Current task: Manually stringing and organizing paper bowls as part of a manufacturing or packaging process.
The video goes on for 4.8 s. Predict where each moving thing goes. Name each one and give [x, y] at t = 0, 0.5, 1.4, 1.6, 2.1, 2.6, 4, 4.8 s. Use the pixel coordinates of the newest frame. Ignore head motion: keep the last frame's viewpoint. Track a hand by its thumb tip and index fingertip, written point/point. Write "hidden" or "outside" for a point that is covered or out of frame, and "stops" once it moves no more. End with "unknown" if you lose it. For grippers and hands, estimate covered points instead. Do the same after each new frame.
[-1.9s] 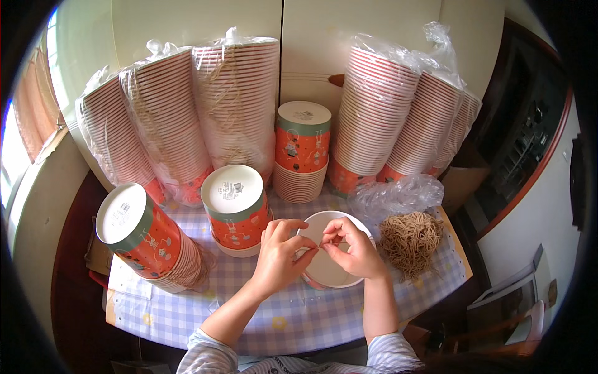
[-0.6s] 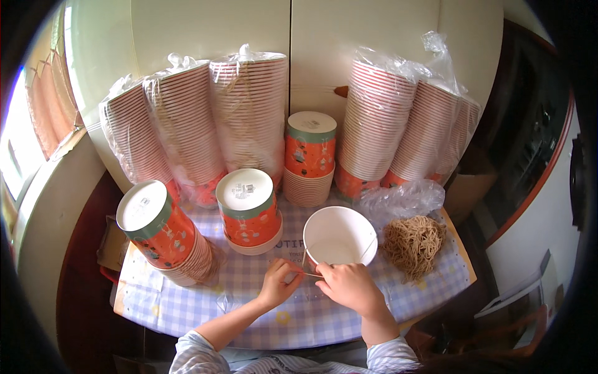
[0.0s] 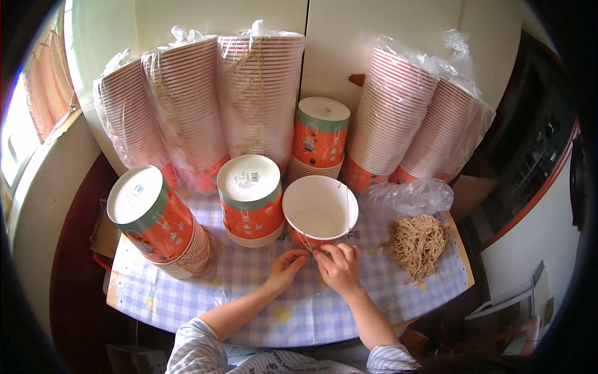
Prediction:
piece of tan twine: [309, 249] [308, 249] [310, 253] [311, 253] [313, 256] [311, 254] [309, 262] [300, 246]
left hand: [302, 257]/[304, 252] [310, 261]/[313, 255] [299, 242]/[299, 241] [300, 246]/[300, 245] [309, 260]/[309, 259] [306, 256]/[313, 252] [299, 242]/[299, 244] [294, 247]/[294, 245]
right hand: [319, 257]/[318, 254] [318, 259]/[317, 259] [323, 263]/[323, 262] [322, 265]/[323, 262] [318, 268]/[321, 267] [314, 269]/[320, 271] [318, 274]/[325, 278] [332, 251]/[342, 237]

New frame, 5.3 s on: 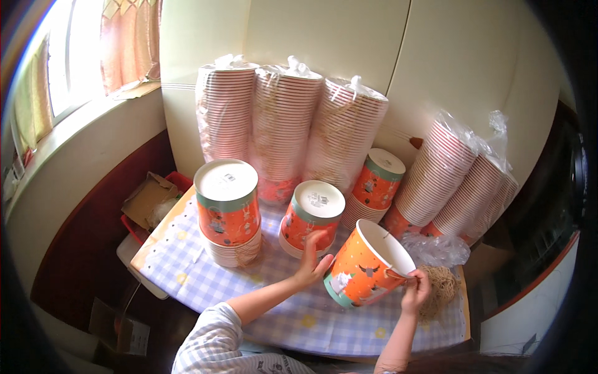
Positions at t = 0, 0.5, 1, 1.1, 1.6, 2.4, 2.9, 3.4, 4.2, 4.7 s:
orange paper bowl with green band: [367, 266] [281, 246] [221, 171] [227, 172] [227, 190] [227, 198] stops
left hand: [333, 256]/[323, 232] [221, 206]/[229, 211] [173, 169]/[180, 163] [185, 173]/[194, 168] [224, 221]/[197, 188] [223, 231]/[196, 198] [222, 234]/[194, 201] [232, 246]/[216, 228] [320, 223]/[319, 216] [323, 223]/[322, 221]
right hand: [409, 277]/[408, 276] [349, 220]/[345, 206] [264, 169]/[268, 153] [263, 162]/[268, 151] [246, 198]/[263, 156] [241, 221]/[264, 173] [237, 229]/[260, 180] [281, 270]/[284, 255] [309, 273]/[316, 254] [308, 273]/[314, 254]

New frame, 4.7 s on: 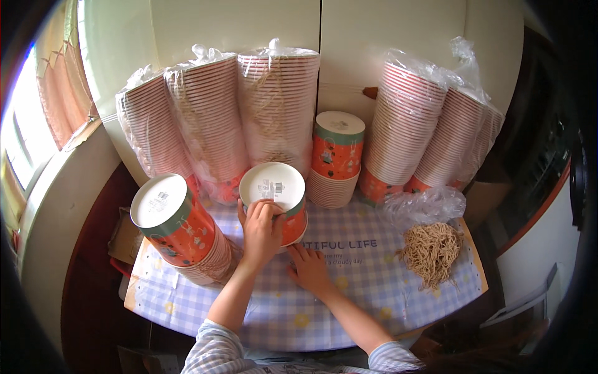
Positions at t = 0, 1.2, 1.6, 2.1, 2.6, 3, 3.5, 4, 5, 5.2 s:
orange paper bowl with green band: [275, 202] [341, 245] [353, 230] [346, 229] [347, 227] [360, 232] [369, 234] [367, 235] stops
left hand: [282, 216]/[279, 213] [301, 228]/[309, 226] [309, 239]/[311, 233] [312, 246]/[311, 235] [319, 250]/[315, 232] [322, 256]/[321, 249] [326, 261]/[332, 254] [326, 261]/[331, 256] [326, 261]/[326, 256] [328, 262]/[326, 256]
right hand: [291, 267]/[291, 246] [381, 243]/[365, 234] [369, 248]/[373, 239] [357, 256]/[378, 234] [352, 259]/[381, 236] [332, 269]/[332, 256] [335, 267]/[340, 258] stops

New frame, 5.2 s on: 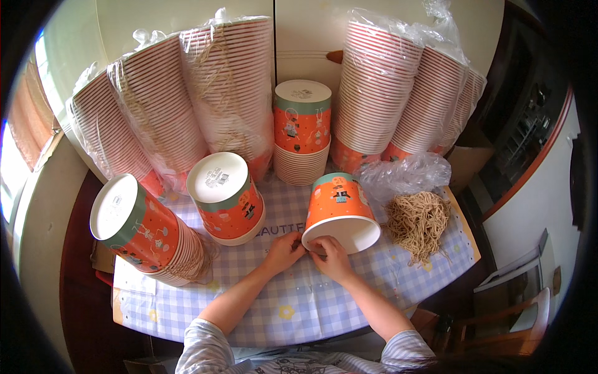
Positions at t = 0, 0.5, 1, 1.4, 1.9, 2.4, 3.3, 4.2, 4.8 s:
orange paper bowl with green band: [340, 212] [338, 212] [335, 210] [320, 210] [321, 209] [318, 209] [312, 200] stops
piece of tan twine: hidden hidden hidden hidden hidden hidden [397, 270] [374, 275] [357, 279]
left hand: [306, 245]/[303, 239] [302, 244]/[300, 238] [301, 239]/[296, 233] [291, 232]/[285, 226] [288, 229]/[284, 225] [287, 229]/[276, 215] [332, 237]/[329, 227] stops
right hand: [313, 252]/[315, 241] [313, 251]/[315, 241] [315, 251]/[315, 244] [332, 356]/[317, 352] outside outside [395, 242]/[394, 237] [375, 268]/[376, 267] [315, 322]/[314, 319]

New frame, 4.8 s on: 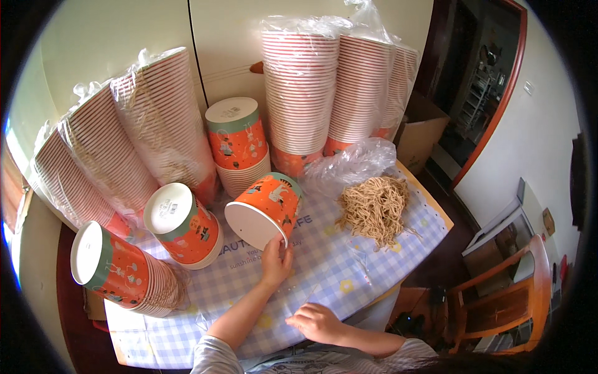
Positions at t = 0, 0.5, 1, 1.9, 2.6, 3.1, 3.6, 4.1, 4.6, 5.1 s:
orange paper bowl with green band: [264, 210] [265, 211] [265, 210] [264, 211] [264, 211] [264, 211] [263, 209] [257, 217] [248, 230] [259, 237]
piece of tan twine: [322, 276] [328, 271] [303, 231] [286, 225] [286, 221] [285, 223] [283, 224] [281, 222] [288, 222] [293, 232]
left hand: [289, 245]/[284, 235] [290, 245]/[284, 234] [290, 245]/[284, 233] [292, 248]/[285, 234] [292, 248]/[286, 233] [292, 247]/[286, 233] [281, 239]/[277, 224] [275, 227]/[275, 223] [279, 226]/[279, 226] [280, 230]/[280, 230]
right hand: [293, 325]/[291, 322] [288, 331]/[284, 329] [313, 209]/[313, 200] [287, 214]/[289, 205] [288, 218]/[288, 207] [289, 222]/[287, 212] [286, 221]/[285, 212] [285, 222]/[284, 213] [289, 211]/[288, 208] [310, 197]/[308, 191]

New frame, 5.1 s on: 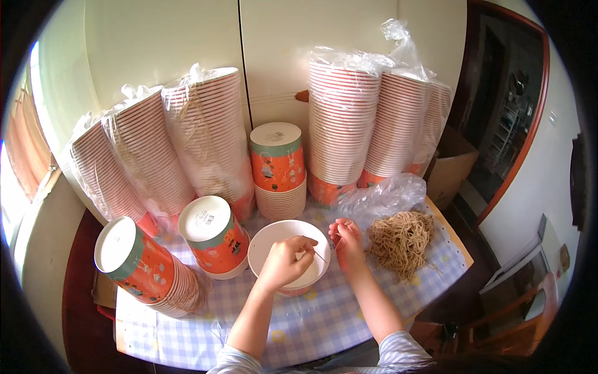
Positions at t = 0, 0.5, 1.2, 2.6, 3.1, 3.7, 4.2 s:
orange paper bowl with green band: [289, 257] [272, 255] stops
piece of tan twine: [321, 256] [311, 250] [326, 246] [316, 250] [318, 249] [320, 246] [314, 246]
left hand: [310, 253]/[309, 253] [302, 241]/[303, 247] [322, 260]/[320, 254] [306, 254]/[307, 249] [312, 250]/[311, 248] [311, 250]/[310, 247] [304, 248]/[303, 247]
right hand: [341, 225]/[339, 220] [319, 244]/[313, 240] [325, 246]/[323, 238] [322, 246]/[321, 242] [322, 248]/[323, 245] [316, 252]/[319, 241] [322, 251]/[325, 243]

